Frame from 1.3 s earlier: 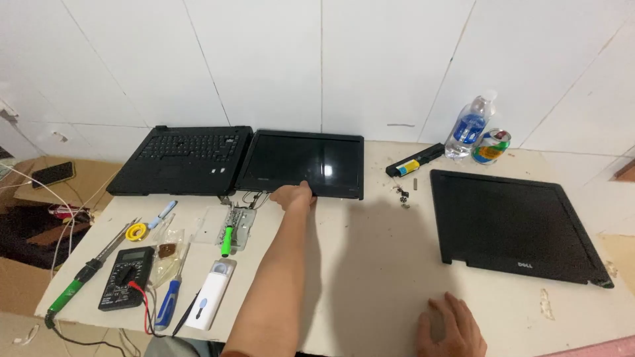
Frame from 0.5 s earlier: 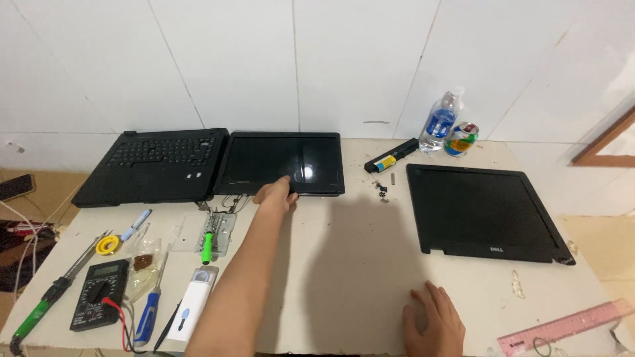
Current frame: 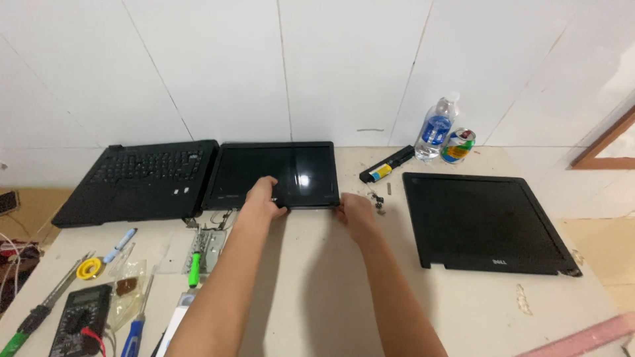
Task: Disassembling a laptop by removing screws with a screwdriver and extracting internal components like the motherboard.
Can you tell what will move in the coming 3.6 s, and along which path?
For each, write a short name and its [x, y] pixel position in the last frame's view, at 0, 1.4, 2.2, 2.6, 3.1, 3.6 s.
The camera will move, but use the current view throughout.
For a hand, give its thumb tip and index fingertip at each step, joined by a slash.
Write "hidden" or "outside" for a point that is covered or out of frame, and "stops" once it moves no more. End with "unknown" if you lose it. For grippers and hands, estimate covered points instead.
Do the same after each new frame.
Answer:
black Acer laptop screen: [273, 176] [270, 159] [274, 165] [274, 173] stops
gray laptop top case with keyboard: hidden [277, 191] [283, 206] [303, 255] [320, 303] [330, 309]
left hand: [278, 179]/[269, 187] [265, 169]/[263, 172] [271, 176]/[269, 178] [271, 190]/[272, 184] [276, 187]/[279, 190] [270, 196]/[275, 204]
right hand: [342, 198]/[338, 200] [294, 196]/[301, 200] [311, 219]/[326, 221] [338, 296]/[343, 292] outside/[374, 347] outside/[400, 352]

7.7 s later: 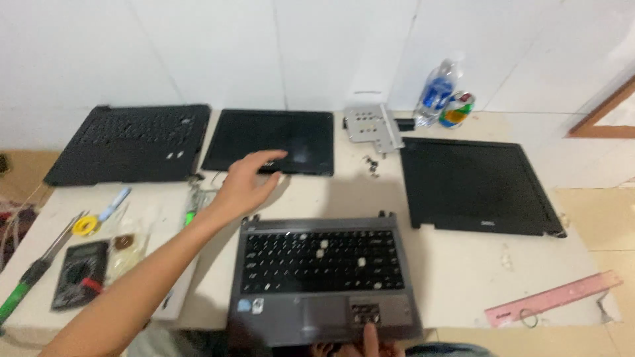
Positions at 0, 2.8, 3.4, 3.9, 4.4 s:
gray laptop top case with keyboard: [322, 283] [329, 266] stops
green-handled screwdriver: hidden [187, 229] outside outside outside
left hand: [274, 180]/[281, 157] [195, 212]/[177, 219] outside/[238, 331] [239, 350]/[253, 339] outside

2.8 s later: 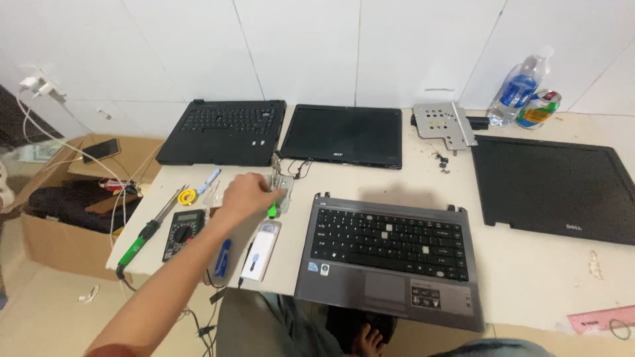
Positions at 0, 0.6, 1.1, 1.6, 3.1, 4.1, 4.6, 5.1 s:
green-handled screwdriver: [273, 206] [335, 319] outside [375, 355] [405, 352] outside outside outside
left hand: [281, 192]/[265, 198] [327, 311]/[329, 288] [330, 303]/[341, 298] [333, 318]/[334, 317] [348, 333]/[348, 327] [327, 321]/[336, 316] [319, 349]/[320, 353] [291, 321]/[297, 320]

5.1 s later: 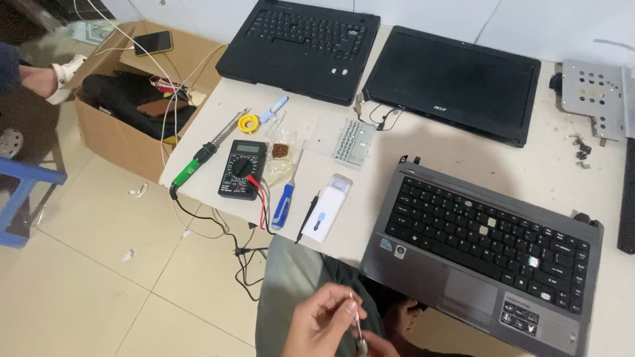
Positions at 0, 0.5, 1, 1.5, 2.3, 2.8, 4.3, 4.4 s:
green-handled screwdriver: [361, 342] [387, 171] [368, 195] stops
blue-handled screwdriver: [285, 199] [295, 183] [350, 319] outside outside hidden outside outside
left hand: [354, 306]/[360, 305] [300, 199]/[285, 193] [346, 343]/[355, 298] outside outside outside outside outside/[441, 342]
right hand: [361, 352]/[352, 338] [366, 193]/[388, 176] [361, 295]/[346, 288] outside outside outside outside outside

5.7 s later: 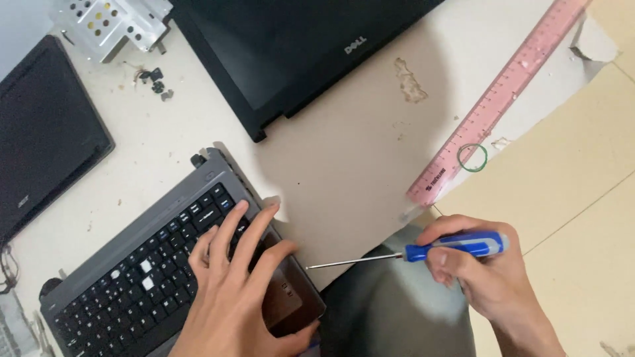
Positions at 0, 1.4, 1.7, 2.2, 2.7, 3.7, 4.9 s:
blue-handled screwdriver: [442, 249] [467, 261] [393, 221] [377, 225] [372, 221] [377, 301] [320, 293]
left hand: [313, 331]/[297, 257] [318, 314]/[314, 268] [319, 320]/[312, 271] [323, 321]/[314, 274] [316, 322]/[313, 277] outside outside
right hand: [437, 257]/[422, 243] [460, 267]/[443, 256] [375, 230]/[368, 214] [358, 234]/[354, 220] [357, 223]/[348, 215] [363, 303]/[359, 305] [297, 303]/[306, 286]

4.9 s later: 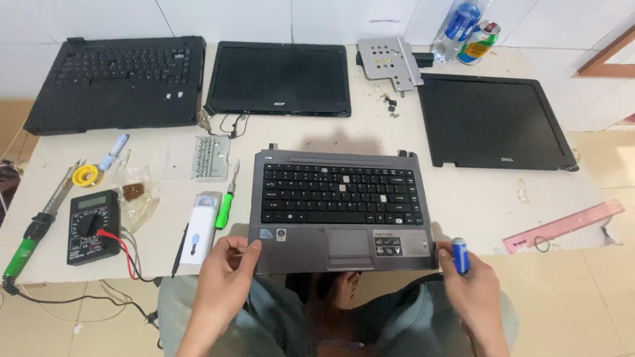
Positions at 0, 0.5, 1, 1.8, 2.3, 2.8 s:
gray laptop top case with keyboard: [340, 209] [339, 202] [356, 189] [533, 4] [437, 175] [343, 230]
blue-handled screwdriver: [459, 255] [465, 274] [405, 313] [592, 135] [520, 269] [422, 309]
left hand: [255, 247]/[254, 249] [257, 246]/[254, 236] [260, 235]/[263, 225] outside [317, 198]/[319, 212] [251, 209]/[253, 194]
right hand: [444, 253]/[440, 253] [452, 271]/[450, 253] [401, 292]/[402, 253] [587, 128]/[609, 84] [479, 241]/[481, 244] [407, 291]/[403, 300]

